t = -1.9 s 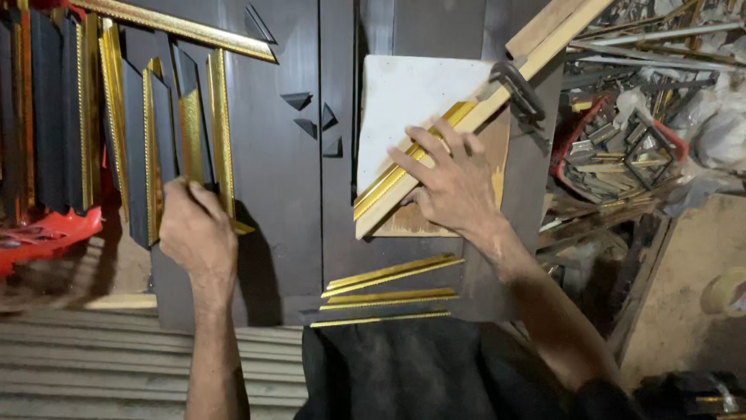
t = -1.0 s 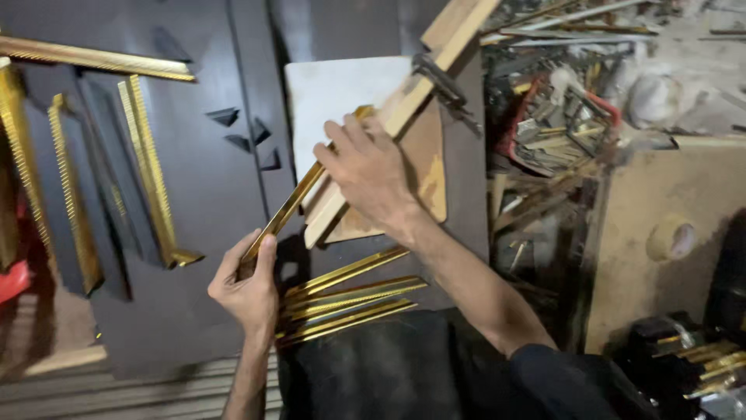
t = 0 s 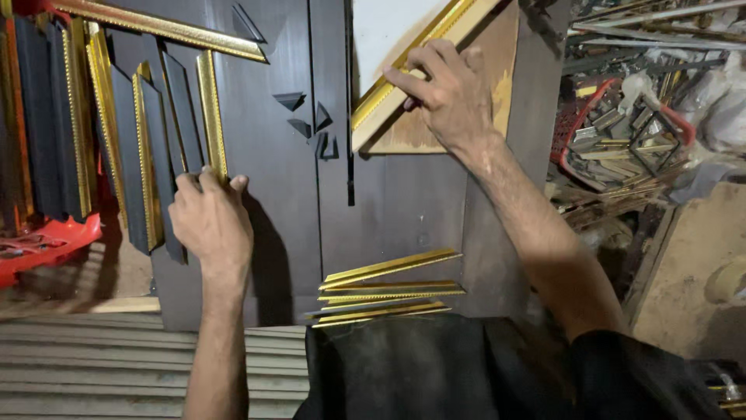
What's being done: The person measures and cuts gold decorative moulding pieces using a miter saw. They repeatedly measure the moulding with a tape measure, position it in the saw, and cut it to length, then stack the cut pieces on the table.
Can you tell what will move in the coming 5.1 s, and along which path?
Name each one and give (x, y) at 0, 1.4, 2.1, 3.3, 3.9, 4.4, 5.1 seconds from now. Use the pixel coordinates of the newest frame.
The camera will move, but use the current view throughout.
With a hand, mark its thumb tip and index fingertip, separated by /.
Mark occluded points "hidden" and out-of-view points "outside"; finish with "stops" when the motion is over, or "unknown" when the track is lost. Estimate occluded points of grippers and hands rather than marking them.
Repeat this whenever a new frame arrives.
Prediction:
wooden miter sled with clamped fence: (434, 64) (430, 135) (430, 148) (423, 154) (434, 95) (430, 147) (430, 149)
gold moulding strip with black back: (414, 56) (392, 260) (392, 260) hidden hidden hidden hidden
gold moulding strip with black back: (213, 123) (412, 143) (411, 161) (390, 274) (390, 274) (390, 274) hidden
gold moulding strip with black back: (186, 128) (186, 128) (195, 138) (399, 174) (405, 101) (409, 166) (386, 258)
gold moulding strip with black back: hidden hidden (194, 132) (194, 132) (194, 132) (208, 126) (237, 173)
gold moulding strip with black back: (161, 163) (161, 163) (161, 163) (161, 163) (161, 163) (196, 176) (184, 129)
left hand: (238, 177)/(210, 178) (352, 205)/(345, 197) (189, 182)/(189, 189) (339, 230)/(332, 217) (289, 188)/(281, 184) (223, 187)/(196, 196) (267, 183)/(269, 168)
right hand: (404, 95)/(389, 81) (409, 175)/(379, 161) (419, 187)/(402, 174) (375, 178)/(378, 173) (401, 127)/(390, 105) (409, 184)/(399, 156) (413, 251)/(403, 254)

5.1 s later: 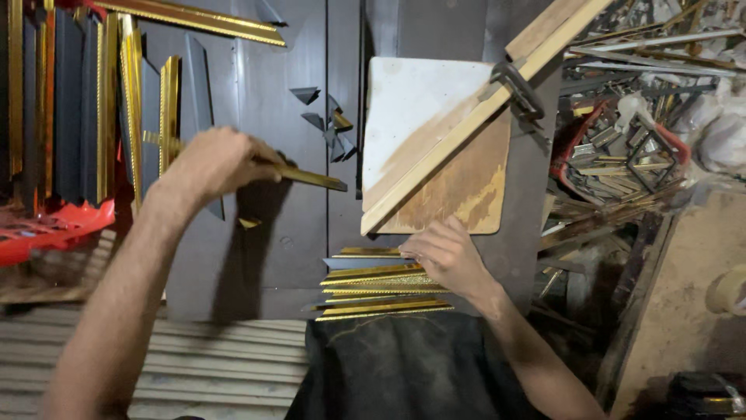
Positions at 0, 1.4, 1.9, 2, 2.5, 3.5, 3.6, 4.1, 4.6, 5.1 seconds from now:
wooden miter sled with clamped fence: (437, 146) (437, 146) (441, 59) (439, 101) (436, 147) (436, 147) (436, 147) (443, 62) (437, 147) (437, 147)
gold moulding strip with black back: (251, 163) (416, 160) (420, 59) (421, 107) (399, 252) (404, 249) (404, 249) (404, 249) (404, 249) hidden
gold moulding strip with black back: (204, 123) (204, 123) (204, 123) (209, 129) (141, 201) (419, 153) (419, 153) (423, 61) (394, 209) (403, 249)
gold moulding strip with black back: (132, 111) (132, 111) (132, 111) (132, 111) (132, 111) (132, 111) (132, 111) (132, 111) (142, 151) (315, 238)
left hand: (277, 178)/(280, 164) (355, 214)/(351, 204) (223, 165)/(188, 155) (219, 163)/(198, 163) (215, 227)/(194, 205) (369, 197)/(361, 192) (372, 200)/(364, 199) (159, 128)/(121, 120) (153, 161)/(139, 159) (315, 229)/(304, 230)
right hand: (417, 249)/(407, 250) (407, 208)/(394, 173) (403, 105)/(389, 86) (396, 155)/(381, 127) (387, 270)/(386, 261) (422, 181)/(419, 144) (417, 197)/(396, 168) (416, 93)/(393, 81) (406, 200)/(394, 197) (386, 196)/(363, 199)

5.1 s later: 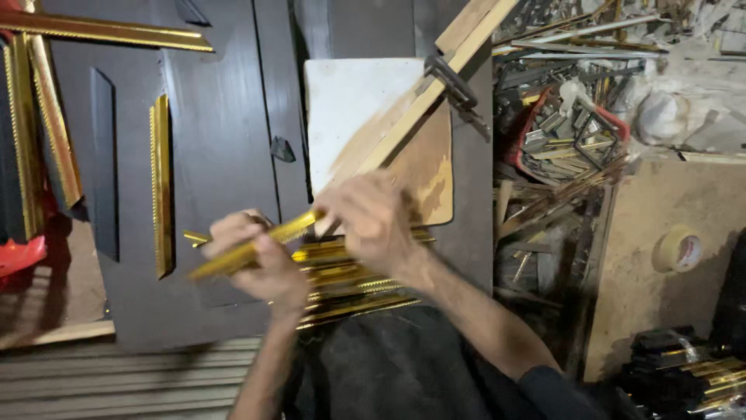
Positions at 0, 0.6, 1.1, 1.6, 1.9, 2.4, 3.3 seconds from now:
wooden miter sled with clamped fence: (380, 142) (380, 142) (377, 73) (380, 147) stops
gold moulding strip with black back: (162, 187) (162, 187) (169, 174) (95, 248) (253, 259) (365, 156) (364, 165)
gold moulding strip with black back: (262, 243) (363, 152) (358, 74) (340, 251) (366, 244) stops
left hand: (260, 233)/(251, 236) (311, 215)/(306, 209) (181, 205)/(157, 204) (128, 262)/(135, 238) (289, 251)/(290, 233) (313, 217)/(306, 206) (135, 201)/(131, 205)
right hand: (336, 195)/(313, 200) (358, 202)/(339, 174) (345, 113)/(330, 101) (347, 245)/(341, 244) (316, 238)/(300, 230) (360, 199)/(353, 162) (378, 187)/(358, 171)

